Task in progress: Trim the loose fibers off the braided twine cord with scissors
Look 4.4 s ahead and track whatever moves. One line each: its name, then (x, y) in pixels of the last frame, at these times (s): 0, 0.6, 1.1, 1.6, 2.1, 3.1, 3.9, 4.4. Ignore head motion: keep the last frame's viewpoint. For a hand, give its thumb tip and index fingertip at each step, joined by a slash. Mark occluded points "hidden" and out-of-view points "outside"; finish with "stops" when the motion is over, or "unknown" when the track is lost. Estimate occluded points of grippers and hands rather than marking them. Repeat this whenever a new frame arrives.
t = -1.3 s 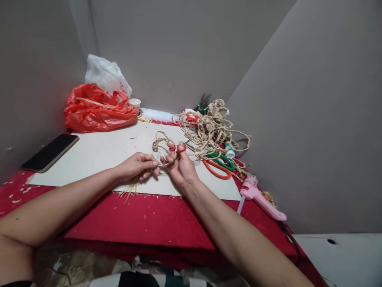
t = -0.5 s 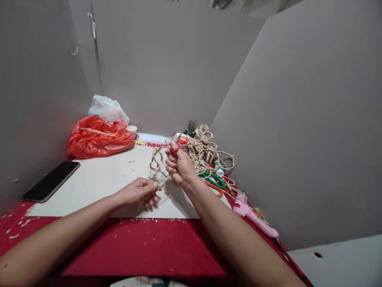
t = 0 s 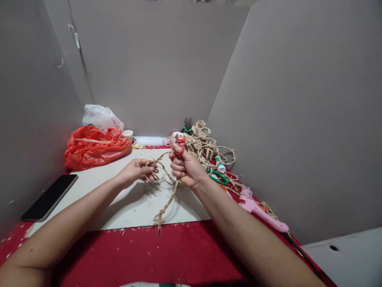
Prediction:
small red-handled scissors: (178, 146) (183, 148) (166, 166) (169, 173) (173, 171) (170, 176) (172, 177) (173, 178)
braided twine cord: (168, 173) (176, 167) (164, 165) (164, 170) (160, 168) stops
left hand: (155, 168)/(155, 167) (146, 139)/(146, 141) (165, 163)/(162, 169) (162, 165)/(163, 167) (161, 168)/(163, 167) (162, 170)/(162, 169) (161, 172)/(163, 171) (161, 173)/(164, 171)
right hand: (174, 142)/(174, 156) (181, 140)/(180, 153) (158, 164)/(158, 175) (161, 176)/(160, 182) (167, 176)/(178, 185) (171, 181)/(177, 185) (175, 182)/(182, 186) (174, 184)/(181, 188)

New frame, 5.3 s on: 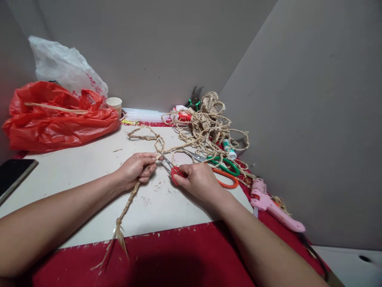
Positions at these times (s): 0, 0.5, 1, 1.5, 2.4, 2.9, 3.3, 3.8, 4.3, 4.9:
small red-handled scissors: (172, 167) (172, 169) (178, 163) (174, 167) (174, 169) (174, 172) (172, 173) (173, 174) (176, 168) (194, 150)
right hand: (177, 175)/(184, 183) (176, 176)/(189, 183) (178, 169)/(190, 178) (176, 175)/(188, 184) (176, 177)/(189, 184) (179, 181)/(193, 186) (176, 180)/(187, 185) (177, 183)/(188, 188) (179, 176)/(191, 187) (186, 150)/(178, 160)

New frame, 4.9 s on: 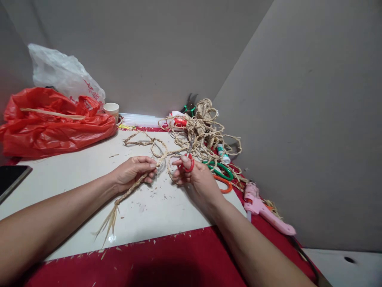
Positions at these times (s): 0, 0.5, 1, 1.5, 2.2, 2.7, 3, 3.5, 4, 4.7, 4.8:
small red-handled scissors: (189, 156) (175, 157) (162, 168) (171, 175) (175, 165) (175, 169) (167, 178) (170, 178) (169, 178) (169, 179) (174, 175)
braided twine cord: (161, 160) (168, 174) (153, 172) (156, 172) (144, 166) (151, 171) (150, 171) (153, 172) (152, 174) (151, 176) (154, 173)
left hand: (158, 167)/(157, 166) (166, 185)/(163, 188) (158, 159)/(153, 170) (147, 151)/(147, 152) (152, 162)/(155, 151) (158, 165)/(152, 164) (156, 174)/(155, 177) (160, 171)/(160, 171) (160, 175)/(158, 174) (157, 175)/(160, 173) (158, 174)/(161, 173)
right hand: (181, 156)/(174, 165) (167, 159)/(166, 162) (155, 172)/(150, 177) (163, 173)/(159, 181) (164, 174)/(171, 179) (169, 177)/(178, 185) (171, 187)/(178, 189) (174, 185)/(181, 183) (173, 185)/(181, 186) (174, 184)/(182, 189) (174, 183)/(182, 189)

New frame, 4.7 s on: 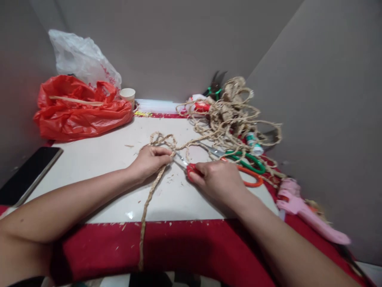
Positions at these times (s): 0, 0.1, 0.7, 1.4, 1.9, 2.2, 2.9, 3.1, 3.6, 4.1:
small red-handled scissors: (187, 166) (192, 162) (189, 164) (189, 173) (190, 167) (190, 166) (190, 164) (191, 163) (205, 150) (211, 148)
braided twine cord: (168, 161) (171, 158) (172, 159) (167, 159) (167, 157) (169, 157) (175, 158) (175, 158) (181, 160) (196, 162)
left hand: (175, 160)/(178, 159) (175, 159)/(178, 158) (178, 158)/(178, 146) (176, 156)/(173, 150) (176, 154)/(169, 150) (174, 150)/(169, 151) (174, 152)/(171, 155) (174, 153)/(172, 156) (179, 157)/(175, 159) (183, 156)/(182, 169)
right hand: (192, 171)/(200, 177) (192, 170)/(201, 177) (193, 172)/(205, 181) (184, 184)/(207, 191) (188, 170)/(201, 190) (190, 168)/(202, 188) (193, 164)/(201, 184) (193, 162)/(205, 182) (200, 152)/(190, 165) (204, 151)/(200, 165)

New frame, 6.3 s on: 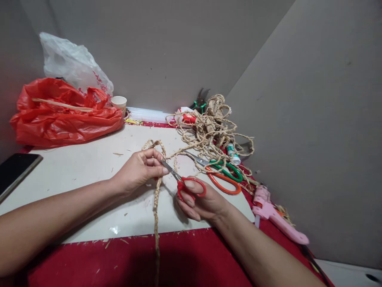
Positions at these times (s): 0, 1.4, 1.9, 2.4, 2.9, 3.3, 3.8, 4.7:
small red-handled scissors: (181, 179) (182, 175) (184, 156) (174, 152) (175, 122) (192, 121) (202, 117) (214, 122)
braided twine cord: (160, 175) (162, 170) (167, 175) (153, 176) (152, 155) (167, 153) (180, 149) (187, 167)
left hand: (171, 172)/(162, 164) (166, 166)/(161, 162) (168, 176)/(169, 171) (166, 173)/(167, 173) (166, 159)/(165, 149) (174, 154)/(174, 161) (185, 164)/(178, 166) (183, 184)/(174, 188)
right hand: (185, 182)/(192, 205) (187, 179)/(200, 197) (181, 159)/(170, 165) (166, 158)/(161, 156) (164, 132)/(172, 142) (182, 126)/(184, 138) (190, 116)/(189, 127) (208, 117)/(212, 128)

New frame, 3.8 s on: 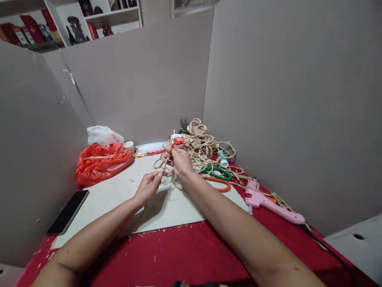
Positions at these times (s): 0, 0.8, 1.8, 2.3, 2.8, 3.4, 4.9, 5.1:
small red-handled scissors: (173, 144) (181, 145) (162, 139) (156, 145) (171, 168) (172, 182) (175, 177) (176, 177)
braided twine cord: (165, 165) (173, 175) (162, 176) (160, 178) (158, 182) (163, 186) (167, 187) (167, 186)
left hand: (165, 173)/(169, 176) (171, 186)/(170, 192) (167, 181)/(165, 181) (162, 180)/(162, 179) (160, 179)/(160, 176) (162, 180)/(164, 177) (168, 184)/(166, 187) (157, 173)/(160, 178)
right hand: (166, 146)/(168, 151) (178, 143)/(181, 149) (156, 137)/(161, 146) (150, 143)/(155, 152) (165, 169)/(173, 177) (173, 188)/(178, 194) (171, 177)/(167, 182) (168, 181)/(166, 186)

